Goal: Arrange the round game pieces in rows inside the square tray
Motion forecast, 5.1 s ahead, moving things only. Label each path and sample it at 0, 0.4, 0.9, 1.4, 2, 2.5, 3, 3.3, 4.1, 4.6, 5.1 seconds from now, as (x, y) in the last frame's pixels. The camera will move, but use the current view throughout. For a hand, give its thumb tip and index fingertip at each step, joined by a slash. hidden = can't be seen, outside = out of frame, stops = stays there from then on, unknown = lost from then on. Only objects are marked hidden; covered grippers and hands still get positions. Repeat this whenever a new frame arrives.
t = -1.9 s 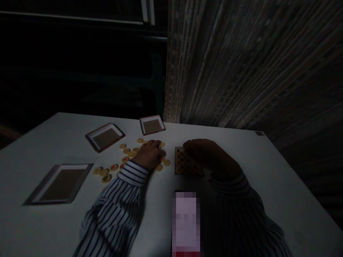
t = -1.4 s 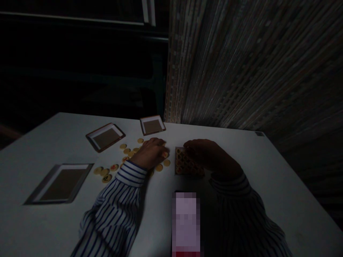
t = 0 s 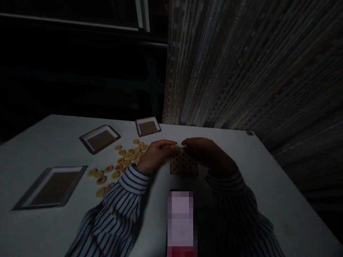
left hand: (178, 149)/(177, 144) (178, 148)/(181, 145) (178, 148)/(178, 147) (177, 149)/(179, 149) (171, 151)/(173, 150) (170, 156)/(170, 155) (172, 158)/(171, 157) (172, 159)/(173, 159) (172, 161)/(173, 163) (172, 161)/(173, 163) (168, 151)/(170, 151)
right hand: (186, 150)/(182, 145) (185, 150)/(182, 147) (181, 153)/(178, 149) (179, 152)/(180, 152) unknown

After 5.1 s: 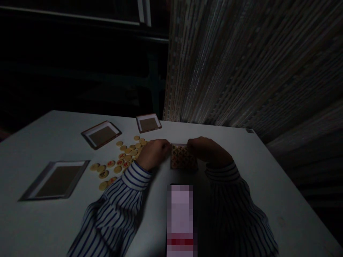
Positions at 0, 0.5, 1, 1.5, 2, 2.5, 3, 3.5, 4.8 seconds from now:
round wooden game piece with red character: hidden hidden hidden hidden hidden (138, 165) (138, 165) (136, 164) (148, 170)
left hand: (169, 146)/(170, 147) (155, 135)/(156, 134) (111, 141)/(113, 139) (106, 158)/(110, 154) (107, 165)/(109, 158) (118, 168)/(122, 161) (121, 169)/(125, 162) (121, 169)/(125, 162) (143, 171)/(149, 165)
right hand: (191, 149)/(191, 149) (192, 143)/(193, 145) (181, 147)/(182, 149) (162, 157)/(161, 153) (147, 166)/(149, 164) (138, 168)/(141, 162) (137, 168)/(140, 162) (136, 166)/(138, 161) (147, 176)/(148, 167)

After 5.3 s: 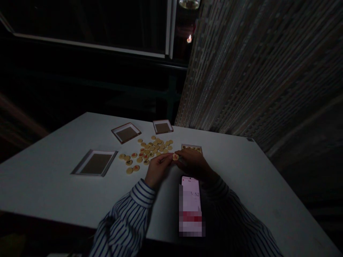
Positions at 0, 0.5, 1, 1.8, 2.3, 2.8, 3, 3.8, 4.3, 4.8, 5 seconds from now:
round wooden game piece with red character: (175, 157) (182, 155) (187, 150) (190, 150) (195, 147) (195, 149) (196, 151) hidden hidden hidden hidden
left hand: (174, 156)/(175, 154) (181, 155)/(180, 153) (186, 151)/(185, 149) (184, 157)/(184, 154) (185, 163)/(186, 156) stops
right hand: (176, 162)/(174, 155) (181, 158)/(181, 153) (187, 154)/(184, 149) (191, 154)/(189, 148) (197, 151)/(194, 145) (198, 153)/(195, 148) (199, 154)/(195, 150) (198, 157)/(196, 155) stops

